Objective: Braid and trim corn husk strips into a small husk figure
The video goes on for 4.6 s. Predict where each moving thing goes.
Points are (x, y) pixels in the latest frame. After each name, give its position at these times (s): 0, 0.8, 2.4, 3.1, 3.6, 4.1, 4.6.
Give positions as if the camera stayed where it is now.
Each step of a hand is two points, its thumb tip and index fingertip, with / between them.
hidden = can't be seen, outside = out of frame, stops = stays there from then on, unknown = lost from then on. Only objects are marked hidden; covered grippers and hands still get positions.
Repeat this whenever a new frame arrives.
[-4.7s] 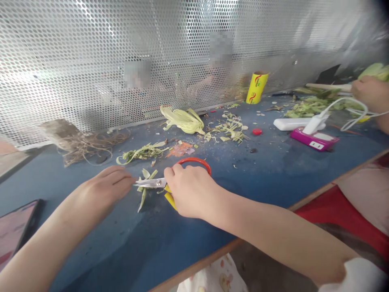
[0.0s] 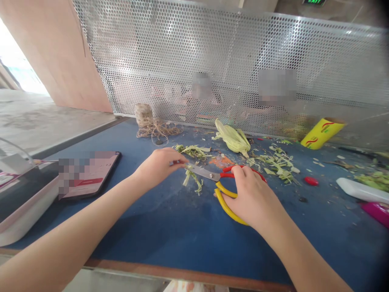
red and yellow handled scissors: (222, 181) (220, 184) (228, 180) (233, 165) (231, 169) (228, 174) (225, 178)
small braided corn husk figure: (191, 174) (194, 179) (187, 179) (201, 166) (184, 142) (188, 149) (187, 148)
left hand: (184, 163)/(187, 165) (188, 167)/(191, 173) (193, 176)/(187, 174) (210, 168)/(207, 163) (183, 142)/(184, 139) (187, 150)/(185, 137) (185, 148)/(181, 133)
right hand: (222, 190)/(232, 179) (221, 194)/(229, 182) (218, 178)/(227, 177) (218, 172)/(224, 165) unknown

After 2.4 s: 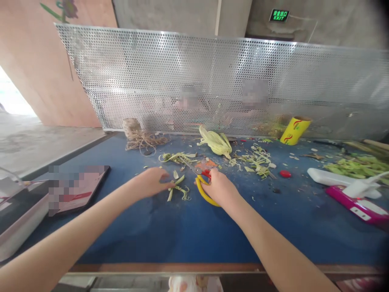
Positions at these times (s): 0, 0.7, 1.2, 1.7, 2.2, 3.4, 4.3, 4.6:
red and yellow handled scissors: (205, 182) (204, 169) (203, 173) (201, 176) (199, 180) (207, 179) stops
small braided corn husk figure: (176, 186) (185, 171) (161, 150) (168, 157) (166, 156) (167, 154) (174, 164) (173, 164)
left hand: (175, 182)/(170, 180) (186, 173)/(185, 169) (160, 152)/(163, 150) (164, 159)/(164, 148) (163, 157)/(161, 144) (155, 153)/(157, 145) (166, 163)/(166, 161) (166, 163)/(165, 151)
right hand: (199, 181)/(207, 179) (194, 175)/(201, 169) unknown

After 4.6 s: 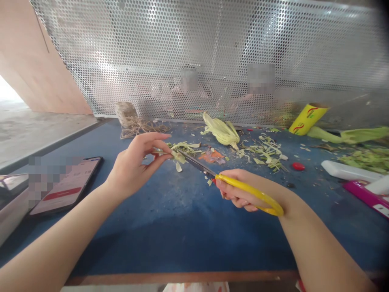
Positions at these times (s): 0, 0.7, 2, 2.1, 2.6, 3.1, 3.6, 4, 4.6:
red and yellow handled scissors: (219, 178) (258, 146) (218, 179) (218, 179) (219, 179) (220, 180) (223, 179) (219, 162) (215, 169)
small braided corn husk figure: (177, 157) (178, 155) (173, 151) (173, 151) (174, 151) (175, 153) (172, 150) (194, 173) (197, 179)
left hand: (168, 155)/(167, 140) (171, 154)/(169, 147) (168, 152)/(164, 145) (169, 152)/(165, 145) (170, 154)/(167, 147) (172, 155)/(170, 148) (169, 151)/(169, 147) (188, 170)/(188, 155) (193, 176)/(193, 169)
right hand: (211, 185)/(224, 193) (256, 131)/(248, 153) (212, 184)/(225, 193) (211, 183)/(225, 194) (213, 184)/(227, 197) (215, 182)/(227, 199) (216, 182)/(227, 192) (203, 178)/(211, 170) (199, 188)/(207, 176)

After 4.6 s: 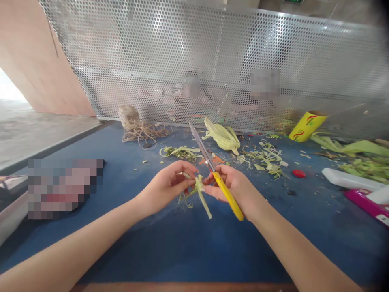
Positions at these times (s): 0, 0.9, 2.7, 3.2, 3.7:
red and yellow handled scissors: (216, 174) (219, 173) (240, 181) (233, 187) (227, 191)
small braided corn husk figure: (199, 184) (201, 188) (182, 177) (162, 166) (165, 165)
left hand: (195, 181)/(195, 174) (204, 196)/(208, 185) (174, 186)/(177, 191) (151, 176)/(150, 173) (154, 178)/(151, 176)
right hand: (201, 193)/(209, 181) (205, 188)/(212, 177) (220, 197)/(224, 177) unknown

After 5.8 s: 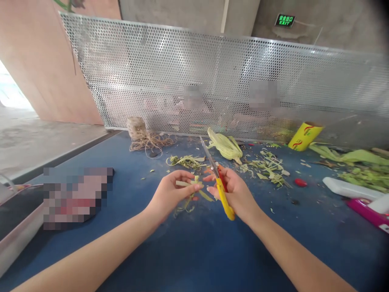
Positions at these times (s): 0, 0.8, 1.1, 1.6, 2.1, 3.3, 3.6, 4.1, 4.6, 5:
red and yellow handled scissors: (219, 180) (221, 190) (221, 186) (221, 186) (224, 192) (229, 193) stops
small braided corn husk figure: (196, 184) (201, 192) (203, 189) (203, 189) (198, 182) (206, 185) (205, 186) (207, 189) (207, 189) (206, 183)
left hand: (203, 186)/(194, 181) (208, 201)/(198, 184) (209, 198)/(201, 182) (204, 188)/(202, 178) (197, 180)/(195, 173) (206, 190)/(201, 176) (208, 192)/(199, 171) (210, 195)/(189, 158) (209, 193)/(190, 159) (204, 185)/(191, 163)
right hand: (206, 190)/(213, 179) (205, 198)/(217, 182) (205, 197)/(217, 181) (207, 194)/(217, 181) (228, 194)/(231, 193) (212, 190)/(210, 188) (213, 190)/(210, 191) (213, 191)/(210, 194) (213, 191)/(211, 197) (212, 189)/(206, 189)

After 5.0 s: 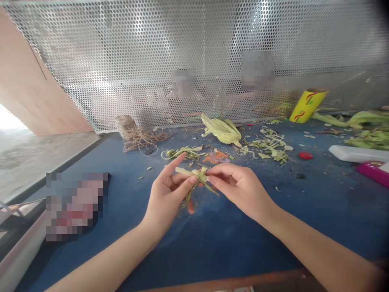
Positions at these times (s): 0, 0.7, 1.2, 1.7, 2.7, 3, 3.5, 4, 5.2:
small braided corn husk figure: (201, 174) (200, 174) (201, 173) (206, 181) (203, 175) (203, 175) (203, 175) (201, 174) (190, 167)
left hand: (199, 177)/(184, 155) (201, 177)/(185, 159) (202, 179)/(184, 159) (205, 185)/(190, 155) (203, 180)/(188, 157) (202, 178)/(189, 158) (203, 179)/(192, 160) (201, 176)/(194, 163) (192, 173)/(180, 155)
right hand: (208, 179)/(202, 180) (209, 179)/(206, 177) (210, 177)/(204, 179) (212, 182)/(209, 186) (210, 179)/(207, 181) (208, 181)/(206, 183) (208, 180)/(208, 186) (206, 180)/(204, 182) (232, 180)/(237, 174)

